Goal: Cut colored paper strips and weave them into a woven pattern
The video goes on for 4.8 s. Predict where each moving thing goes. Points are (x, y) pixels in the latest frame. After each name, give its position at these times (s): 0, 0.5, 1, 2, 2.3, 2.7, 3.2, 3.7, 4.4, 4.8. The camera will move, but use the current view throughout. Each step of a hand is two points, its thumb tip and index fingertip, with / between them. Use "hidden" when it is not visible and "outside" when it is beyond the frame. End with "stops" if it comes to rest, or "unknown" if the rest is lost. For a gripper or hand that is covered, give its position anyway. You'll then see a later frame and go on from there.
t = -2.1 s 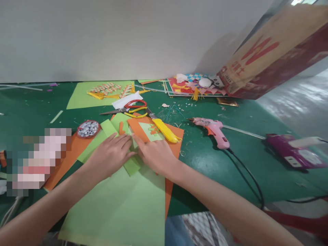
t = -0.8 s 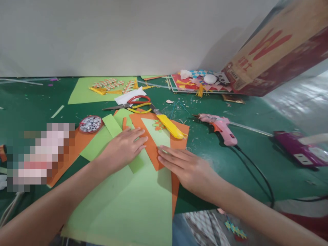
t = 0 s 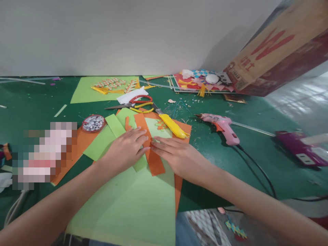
yellow utility knife: (171, 124) (169, 122) (167, 121) (197, 176) (197, 175) (192, 181) (184, 189) (188, 189) (180, 173) (176, 167)
wide orange paper strip: (149, 145) (150, 145) (151, 145) (146, 139) stops
left hand: (147, 146)/(147, 139) (147, 146)/(144, 143) (154, 155)/(153, 149) (153, 151)/(153, 149) stops
right hand: (165, 152)/(151, 149) (150, 123)/(143, 125) (163, 122)/(164, 116) (208, 177)/(188, 172) (205, 177)/(186, 170) (200, 182)/(183, 172) (189, 189)/(175, 175) (194, 190)/(179, 175) (182, 175)/(170, 162) (178, 168)/(168, 157)

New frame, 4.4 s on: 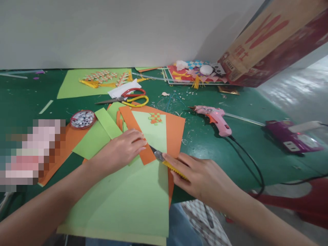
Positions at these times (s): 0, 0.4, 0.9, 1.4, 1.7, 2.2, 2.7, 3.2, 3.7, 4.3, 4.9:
yellow utility knife: (172, 167) (168, 161) (172, 172) (168, 162) (164, 155) (163, 163) (161, 157) (158, 150) (158, 157) (155, 144) (152, 138)
wide orange paper strip: (137, 135) (138, 135) (141, 139) (142, 140) (142, 140) (143, 148) (143, 148) (142, 148) (144, 157) stops
left hand: (143, 147)/(146, 147) (144, 146)/(146, 146) (149, 151)/(146, 146) (149, 153)/(144, 140) (149, 153)/(144, 141) (149, 152)/(144, 147) (150, 152)/(139, 136) (149, 154)/(140, 137) (146, 150)/(138, 135) (145, 150)/(137, 136) (143, 149)/(138, 136)
right hand: (174, 168)/(163, 156) (170, 162)/(161, 151) (175, 170)/(164, 159) (172, 163)/(161, 151) (168, 155)/(158, 144) (168, 163)/(158, 151) (165, 157)/(155, 145) (160, 151)/(153, 138) (163, 158)/(155, 146) (157, 145)/(151, 132) (152, 137)/(146, 126)

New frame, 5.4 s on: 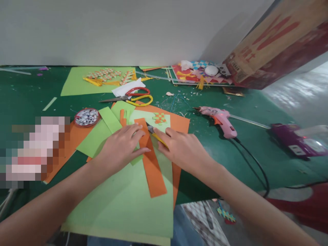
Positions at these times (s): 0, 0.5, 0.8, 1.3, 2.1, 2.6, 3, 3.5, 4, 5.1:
yellow utility knife: (161, 141) (160, 139) (159, 137) (170, 140) (179, 144) stops
wide green paper strip: (117, 131) (117, 131) (117, 131) (117, 131) (122, 137) (132, 117) (133, 131) (135, 127) (143, 129) (144, 131)
left hand: (149, 149)/(142, 135) (149, 148)/(142, 136) (150, 148)/(143, 135) (151, 149)/(142, 135) (130, 125)/(135, 122) (126, 124)/(138, 114) (125, 127)/(134, 137) (128, 127)/(137, 122) (127, 127)/(131, 125) (138, 137)/(142, 135)
right hand: (161, 142)/(154, 129) (160, 139)/(153, 126) (158, 136)/(152, 124) (169, 140)/(162, 127) (137, 153)/(139, 157) (155, 129)/(155, 137) (148, 137)/(154, 152) (151, 143)/(161, 156) (162, 150)/(152, 146) (152, 156)/(145, 149)

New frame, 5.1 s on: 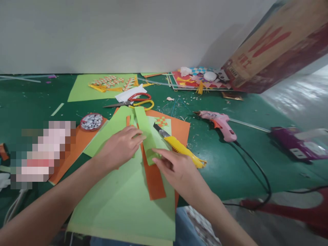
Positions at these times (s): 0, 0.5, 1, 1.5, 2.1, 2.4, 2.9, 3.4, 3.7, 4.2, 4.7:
yellow utility knife: (180, 148) (180, 148) (177, 147) (184, 161) (190, 177) (190, 179) (179, 183) (176, 186) (177, 182) (174, 166) (172, 161)
left hand: (141, 140)/(145, 138) (148, 149)/(146, 138) (149, 153)/(150, 141) (149, 154)/(154, 143) (149, 155)/(155, 142) (149, 155)/(154, 142) (150, 155)/(154, 141) (150, 154)/(154, 141) (149, 154)/(154, 141) (150, 154)/(154, 142) (151, 153)/(156, 143)
right hand: (155, 158)/(148, 152) (154, 155)/(150, 149) (174, 146)/(169, 140) (188, 162)/(174, 154) (193, 182)/(177, 174) (193, 184)/(178, 175) (184, 190)/(170, 178) (181, 193)/(169, 182) (182, 185)/(168, 173) (177, 167)/(165, 158) (174, 160)/(163, 151)

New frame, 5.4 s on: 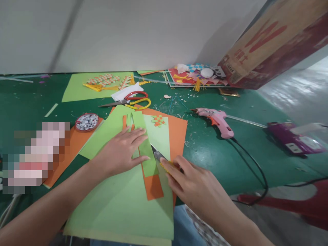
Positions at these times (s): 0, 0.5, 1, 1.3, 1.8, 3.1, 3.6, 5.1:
yellow utility knife: (169, 169) (166, 154) (168, 162) (166, 160) (160, 144) (154, 135) (154, 135) (148, 101)
wide green paper strip: (145, 143) (145, 143) (148, 156) (148, 156) (147, 155) (147, 156) (147, 156) (145, 155)
left hand: (149, 157)/(147, 137) (149, 157)/(146, 137) (149, 153)/(148, 145) (149, 154)/(144, 139) (147, 153)/(146, 138) (148, 154)/(145, 140) (148, 154)/(145, 140) (130, 131)/(130, 137)
right hand: (173, 170)/(162, 160) (166, 153)/(157, 145) (170, 164)/(161, 155) (168, 160)/(159, 152) (159, 145)/(152, 135) (152, 136)/(147, 128) (154, 135)/(148, 127) (138, 129)/(130, 118)

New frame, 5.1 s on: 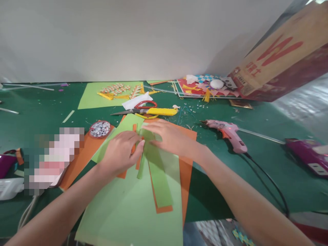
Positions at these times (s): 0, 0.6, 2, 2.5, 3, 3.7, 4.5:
wide green paper strip: (155, 164) (157, 161) (137, 154) (139, 156) (137, 158) (135, 169) (136, 174)
left hand: (142, 140)/(141, 145) (147, 144)/(145, 145) (147, 132)/(156, 145) (149, 142)/(152, 156) (157, 149)/(149, 157) (152, 147)/(148, 160) (152, 146)/(148, 159)
right hand: (149, 138)/(142, 126) (160, 129)/(147, 116) (142, 134)/(151, 137) (150, 141)/(150, 142) (144, 139)/(152, 140) (140, 139)/(151, 141) (141, 137)/(155, 141)

